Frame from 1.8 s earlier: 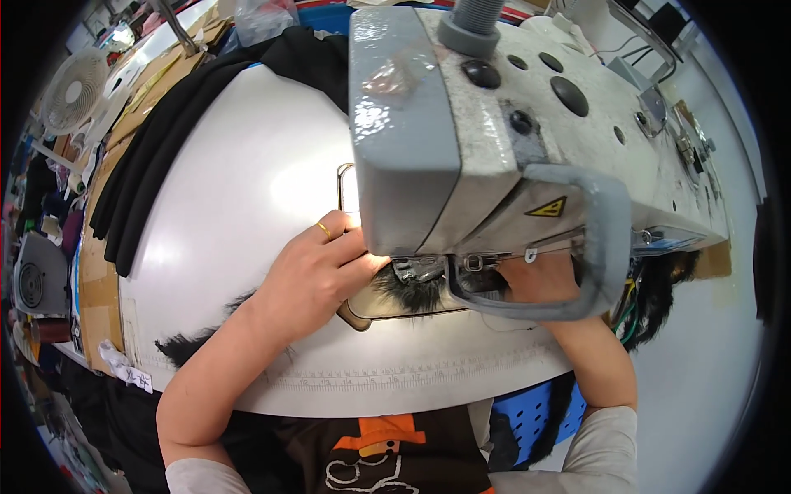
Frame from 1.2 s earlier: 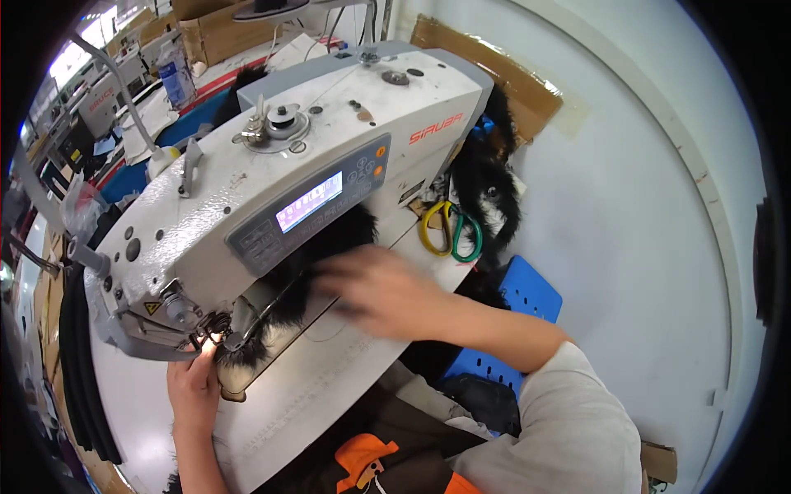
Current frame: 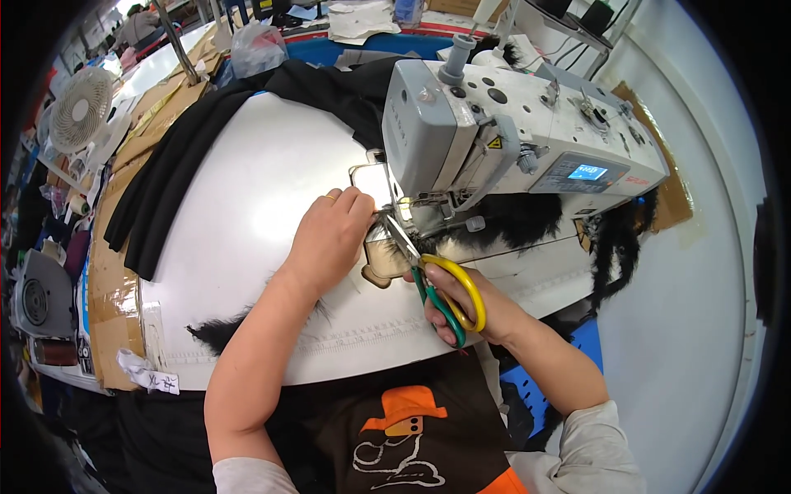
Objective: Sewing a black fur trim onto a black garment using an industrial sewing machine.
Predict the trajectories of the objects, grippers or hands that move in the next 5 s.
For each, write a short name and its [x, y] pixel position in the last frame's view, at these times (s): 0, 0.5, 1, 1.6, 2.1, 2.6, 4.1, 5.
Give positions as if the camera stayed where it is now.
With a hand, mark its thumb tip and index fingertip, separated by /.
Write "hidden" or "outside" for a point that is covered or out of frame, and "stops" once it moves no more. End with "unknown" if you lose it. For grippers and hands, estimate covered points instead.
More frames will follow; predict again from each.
scissors with yellow and green handles: [435, 282] [440, 270] [566, 296] [559, 250] [567, 245] stops
black garment with fur trim: [328, 84] [323, 75] [528, 208] [528, 208] [528, 208] [528, 208] [322, 90] [327, 91]
short black fur strip: [241, 324] [238, 319] [302, 290] [507, 287] [572, 261] [619, 228] hidden hidden
left hand: [364, 220]/[364, 214] [364, 217]/[361, 211] [328, 257]/[325, 254] [528, 239]/[526, 230] [571, 274]/[560, 244] [523, 352]/[534, 330] [374, 253]/[392, 240] [370, 255]/[387, 241]
right hand: [428, 263]/[408, 280] [411, 268]/[415, 286] [558, 306]/[564, 286] [557, 256]/[561, 233] [591, 251]/[581, 251] [650, 203]/[652, 197] [410, 272]/[408, 241] [402, 274]/[405, 244]

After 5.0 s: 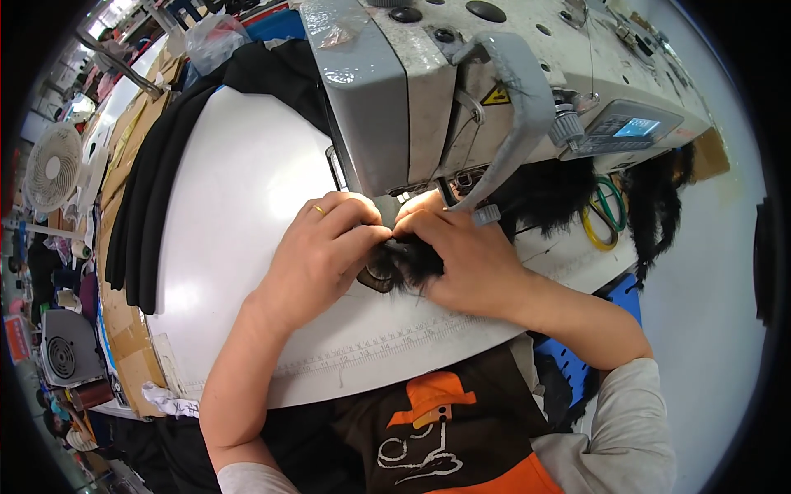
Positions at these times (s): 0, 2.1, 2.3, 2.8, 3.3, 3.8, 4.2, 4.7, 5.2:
black garment with fur trim: [266, 72] [191, 110] [215, 85] [239, 72] [239, 72] [261, 93] [220, 184] [182, 326] [201, 283]
left hand: [366, 251]/[381, 234] [403, 250]/[392, 231] [404, 249]/[392, 230] [403, 248]/[390, 230] [364, 209]/[363, 192] [227, 121]/[226, 123] [97, 297]/[106, 296] [103, 400]/[97, 396] [227, 334]/[186, 309]
right hand: [408, 267]/[406, 232] [450, 249]/[436, 232] [458, 242]/[441, 221] [457, 224]/[442, 215] [448, 283]/[430, 224] [454, 200]/[473, 161] [483, 215]/[483, 186] [252, 269]/[195, 231] [268, 201]/[276, 207]

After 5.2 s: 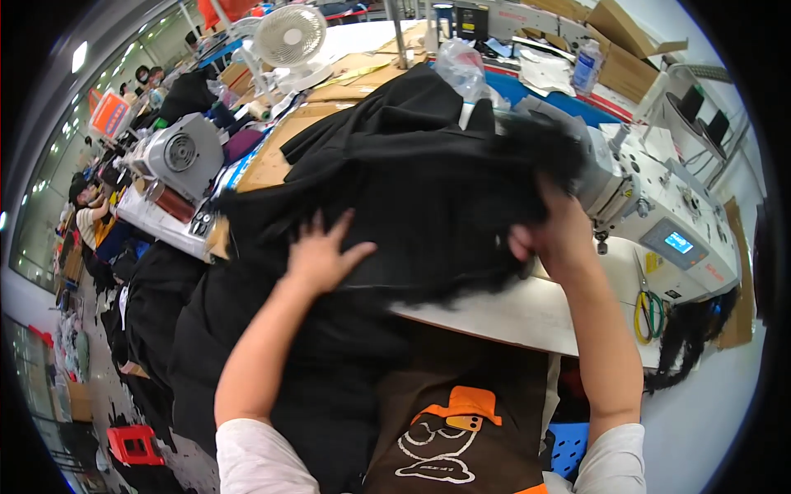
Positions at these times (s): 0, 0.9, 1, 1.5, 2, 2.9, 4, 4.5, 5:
black garment with fur trim: [402, 198] [476, 212] [476, 215] [382, 168] [333, 210] [353, 129] [417, 149] [449, 130] [406, 134]
left hand: [368, 248]/[343, 210] [470, 262]/[468, 246] [496, 316]/[491, 279] [285, 154]/[272, 163] [289, 210]/[288, 194] [334, 42]/[328, 22] [409, 205]/[399, 153] [426, 144]/[436, 124] [370, 202]/[383, 166]
right hand: [521, 181]/[506, 189] [529, 321]/[524, 339] [538, 306]/[539, 312] [439, 311]/[447, 241] [397, 312]/[392, 283] [377, 241]/[360, 198] [491, 271]/[475, 257] [482, 287]/[483, 279] [635, 326]/[642, 313]

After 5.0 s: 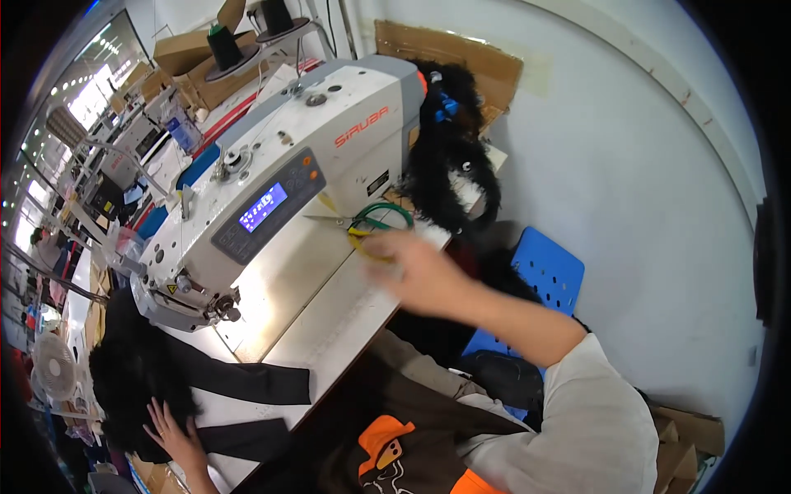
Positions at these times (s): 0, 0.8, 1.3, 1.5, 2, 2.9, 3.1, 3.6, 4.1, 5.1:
black garment with fur trim: [142, 370] [154, 396] [157, 390] stops
long black fur strip: [447, 173] [461, 175] [507, 142] [499, 142] [411, 308] [382, 311] [398, 303] [411, 322] [364, 330] [386, 343]
left hand: [186, 422]/[160, 401] [233, 428]/[225, 416] [310, 398]/[298, 377] [408, 344]/[418, 328] [373, 286]/[387, 283] [376, 331]/[384, 323] [396, 333]/[407, 324] [338, 332]/[349, 315] [361, 338]/[362, 319] [387, 340]/[390, 333]
right hand: [366, 272]/[366, 247] [447, 130]/[449, 118] [497, 104]/[494, 107] [507, 154]/[498, 154] [426, 374]/[420, 376] [401, 318]/[389, 315] [411, 280]/[397, 274] [510, 187]/[506, 200] [378, 338]/[377, 335] [386, 326]/[372, 314]

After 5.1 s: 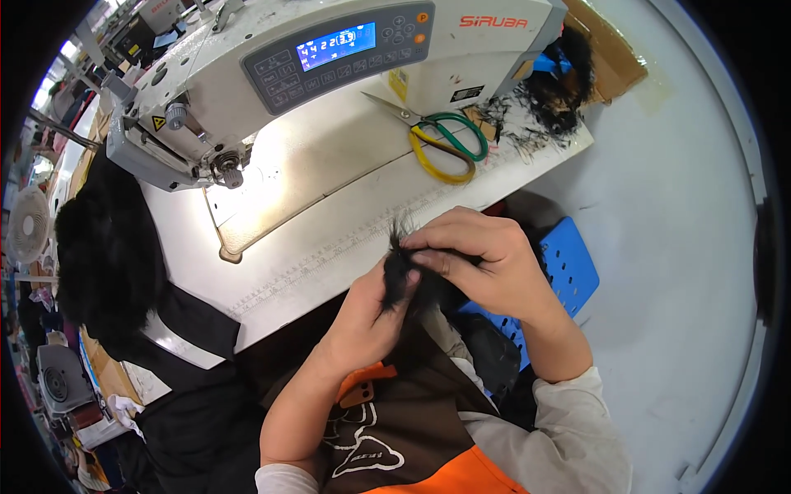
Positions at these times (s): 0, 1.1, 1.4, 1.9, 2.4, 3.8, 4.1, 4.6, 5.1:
long black fur strip: [414, 278] [386, 313] [361, 278] [358, 255] [358, 254] [285, 304] [277, 305] [277, 302] [267, 277]
left hand: [414, 274]/[417, 265] [394, 317]/[389, 305] [345, 288]/[344, 268] [331, 286]/[345, 250] [339, 280]/[344, 254] [220, 359]/[216, 341] [211, 356]/[205, 339] [212, 365]/[207, 355] [208, 347]/[197, 339]
right hand: [425, 258]/[414, 237] [404, 299]/[398, 288] [378, 274]/[368, 256] [380, 271]/[372, 246] [387, 265]/[371, 241] [412, 232]/[401, 221] [414, 231]/[405, 218] [416, 233]/[403, 219] [391, 212]/[371, 192]

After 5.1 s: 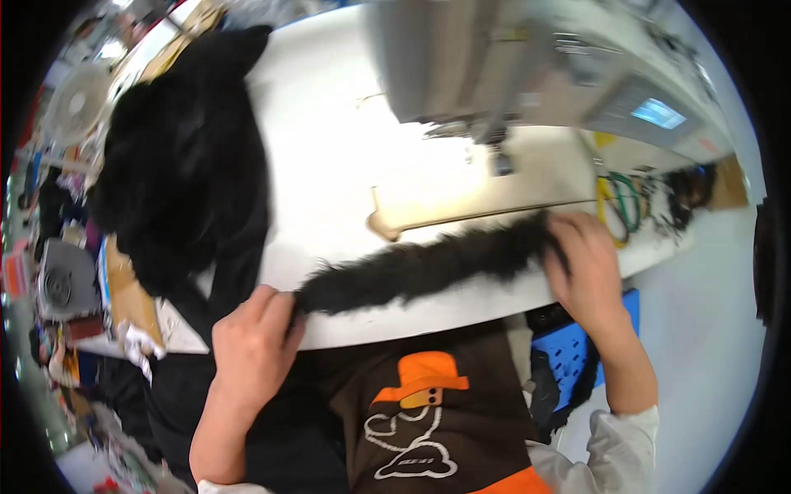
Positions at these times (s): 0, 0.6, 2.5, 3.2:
scissors with yellow and green handles: [615, 198] [609, 196] [550, 299] [663, 306]
long black fur strip: [420, 268] [483, 160] [510, 190] [547, 152]
left hand: [297, 318]/[290, 307] [449, 201]/[440, 209] [516, 283]/[520, 266] [458, 277]/[464, 268]
right hand: [558, 251]/[555, 226] [619, 225]/[626, 190] [513, 317]/[536, 271] [636, 300]/[654, 277]

